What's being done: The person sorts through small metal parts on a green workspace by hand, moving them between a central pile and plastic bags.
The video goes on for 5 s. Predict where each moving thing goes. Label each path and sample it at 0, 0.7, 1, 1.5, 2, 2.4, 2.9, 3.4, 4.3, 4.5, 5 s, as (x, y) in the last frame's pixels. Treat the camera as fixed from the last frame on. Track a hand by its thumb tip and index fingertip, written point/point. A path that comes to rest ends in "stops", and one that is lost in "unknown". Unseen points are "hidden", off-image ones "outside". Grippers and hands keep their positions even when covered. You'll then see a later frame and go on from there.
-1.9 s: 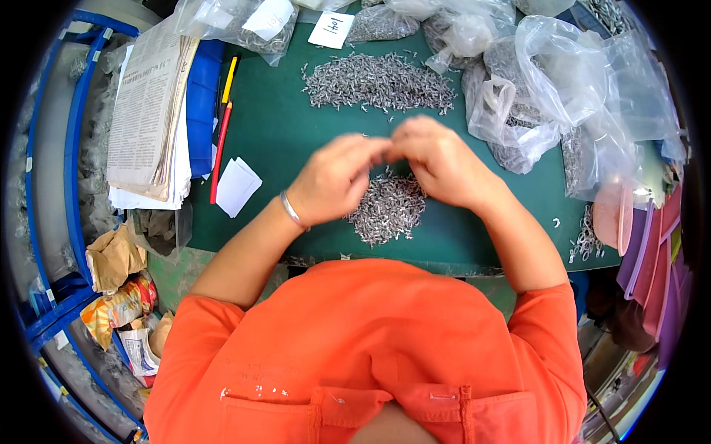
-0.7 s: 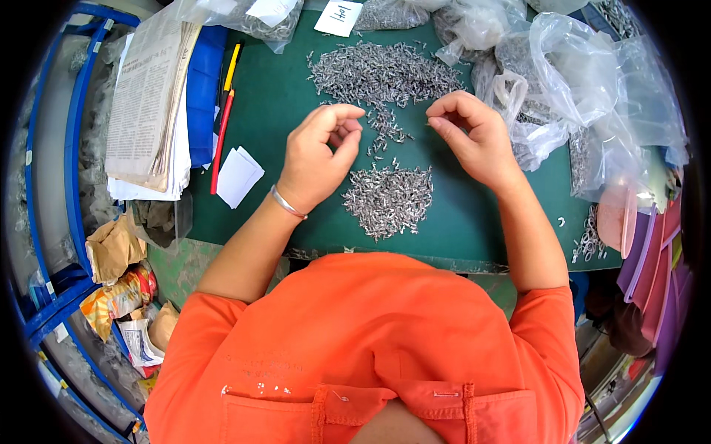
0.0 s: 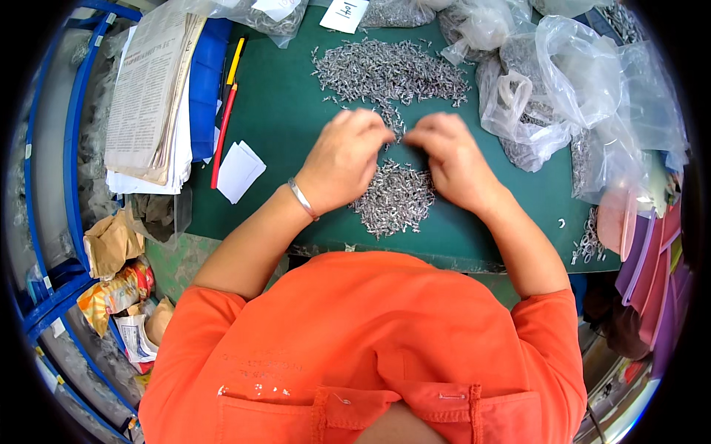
left hand: (369, 151)/(387, 138) (364, 132)/(384, 112) (361, 126)/(385, 94) (350, 127)/(373, 94) (338, 126)/(358, 92) (348, 126)/(373, 93) (360, 147)/(387, 120) (334, 111)/(346, 70) (365, 136)/(371, 120) (372, 157)/(380, 145) (352, 118)/(352, 77)
right hand: (434, 149)/(412, 137) (425, 135)/(401, 121) (430, 125)/(403, 110) (414, 131)/(385, 114) (429, 135)/(405, 125) (425, 128)/(397, 113) (419, 147)/(392, 137) (409, 115)/(377, 98) (400, 137)/(392, 118) (402, 156)/(395, 146) (417, 122)/(389, 109)

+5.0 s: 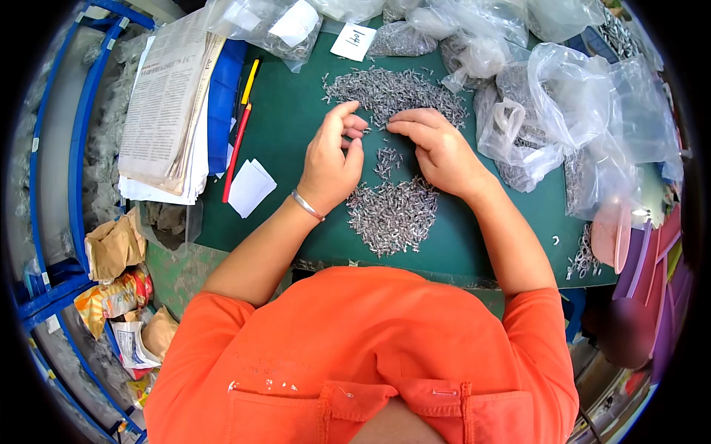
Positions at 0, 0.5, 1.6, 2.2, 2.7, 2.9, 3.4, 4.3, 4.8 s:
left hand: (358, 143)/(360, 105) (377, 181)/(394, 150) (371, 142)/(388, 106) (375, 170)/(396, 145) (365, 149)/(398, 119) (364, 147)/(395, 113) (367, 147)/(400, 114) (378, 141)/(411, 112) (377, 145)/(407, 117)
right hand: (418, 148)/(393, 135) (419, 183)/(399, 174) (437, 151)/(418, 130) (427, 173)/(417, 165) (425, 162)/(405, 146) (438, 158)/(418, 141) (442, 151)/(422, 129) (450, 150)/(431, 131) (442, 153)/(422, 131)

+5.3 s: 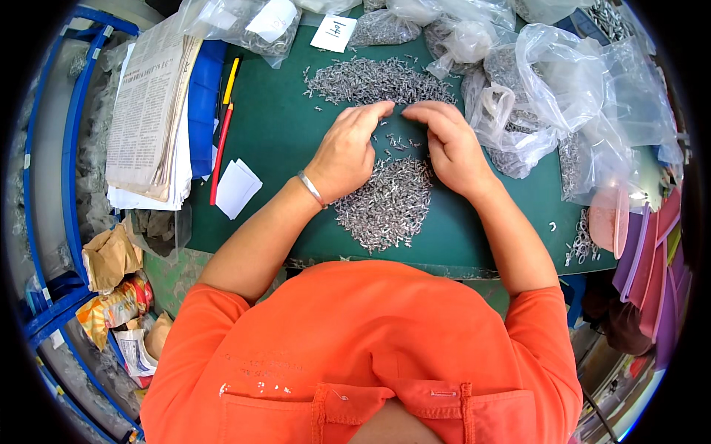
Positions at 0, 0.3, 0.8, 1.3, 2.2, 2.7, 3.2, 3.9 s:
round heap of small metal parts: (384, 204) (384, 204) (384, 204) (389, 203) (352, 167) (366, 168) (379, 149) (395, 155)
left hand: (361, 136)/(391, 103) (360, 137)/(387, 103) (366, 147)/(397, 119) (377, 194)/(377, 135) (339, 127)/(370, 117) (347, 128)/(365, 133) (342, 94)/(372, 119) (406, 130)/(415, 136)
right hand: (434, 136)/(410, 113) (437, 131)/(416, 110) (448, 130)/(426, 107) (411, 227)/(411, 155) (356, 147)/(354, 143) (417, 107)/(398, 113) (412, 116)/(377, 110) (409, 114)/(386, 108)

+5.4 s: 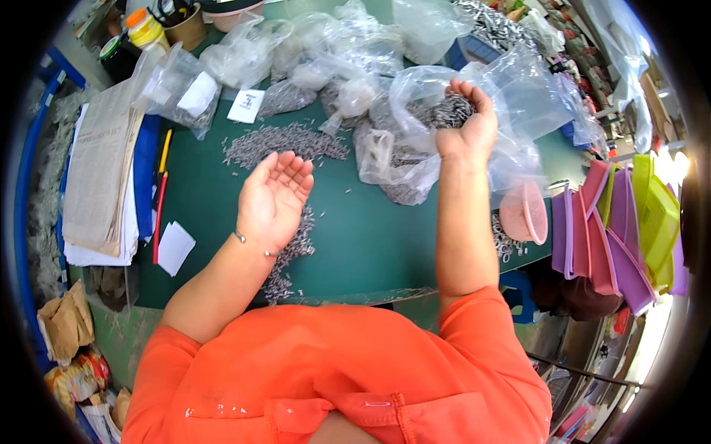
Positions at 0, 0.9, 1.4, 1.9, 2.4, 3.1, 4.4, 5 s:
handful of small metal parts: (291, 253) (299, 226) (291, 226) (283, 214) (365, 141) hidden hidden hidden
left hand: (271, 156)/(286, 158) (312, 281)/(283, 208) (288, 200)/(272, 178) (242, 205)/(244, 193) (271, 255)/(264, 242) (271, 237)/(266, 214) (237, 209)/(239, 204) (247, 215)/(245, 209)
right hand: (477, 88)/(467, 82) (322, 228)/(326, 186) (282, 247)/(270, 192) (270, 201)/(287, 208) (371, 95)/(371, 115) (469, 61)/(461, 76) (276, 227)/(274, 219) (291, 183)/(310, 192)

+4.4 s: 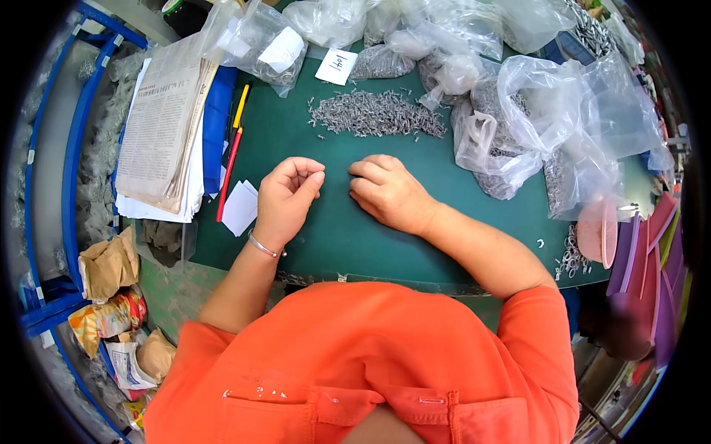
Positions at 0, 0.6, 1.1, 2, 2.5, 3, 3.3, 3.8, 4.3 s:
left hand: (320, 174)/(321, 169) (329, 182)/(328, 175) (375, 204)/(374, 171) (343, 165)/(346, 148) (354, 164)/(362, 137) (369, 198)/(389, 170) (366, 207)/(382, 179) (368, 215)/(386, 194) (369, 205)/(385, 168)
right hand: (358, 198)/(358, 190) (383, 154)/(402, 167) (529, 65)/(537, 83) (432, 168)/(419, 143) (424, 179)/(408, 145) (426, 205)/(404, 185) (423, 215)/(403, 200) (416, 217)/(396, 200) (424, 209)/(404, 185)

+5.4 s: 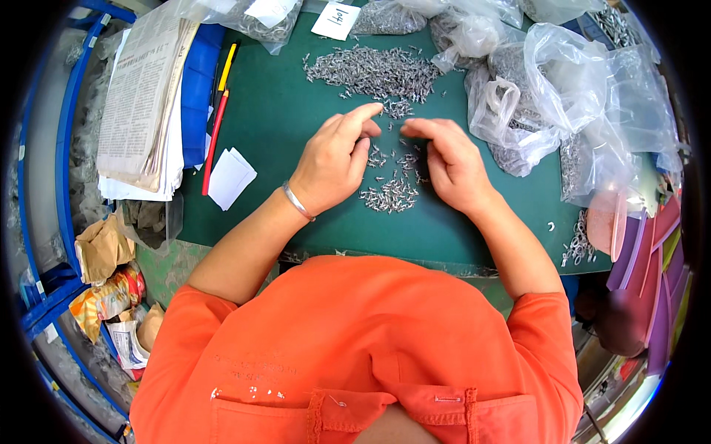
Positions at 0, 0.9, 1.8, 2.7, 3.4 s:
left hand: (362, 143)/(380, 108) (371, 138)/(393, 107) (363, 140)/(397, 100) (353, 132)/(381, 107) (364, 145)/(388, 109)
right hand: (433, 153)/(410, 125) (426, 141)/(401, 111) (437, 144)/(412, 116) (436, 143)/(413, 123) (444, 150)/(425, 119)

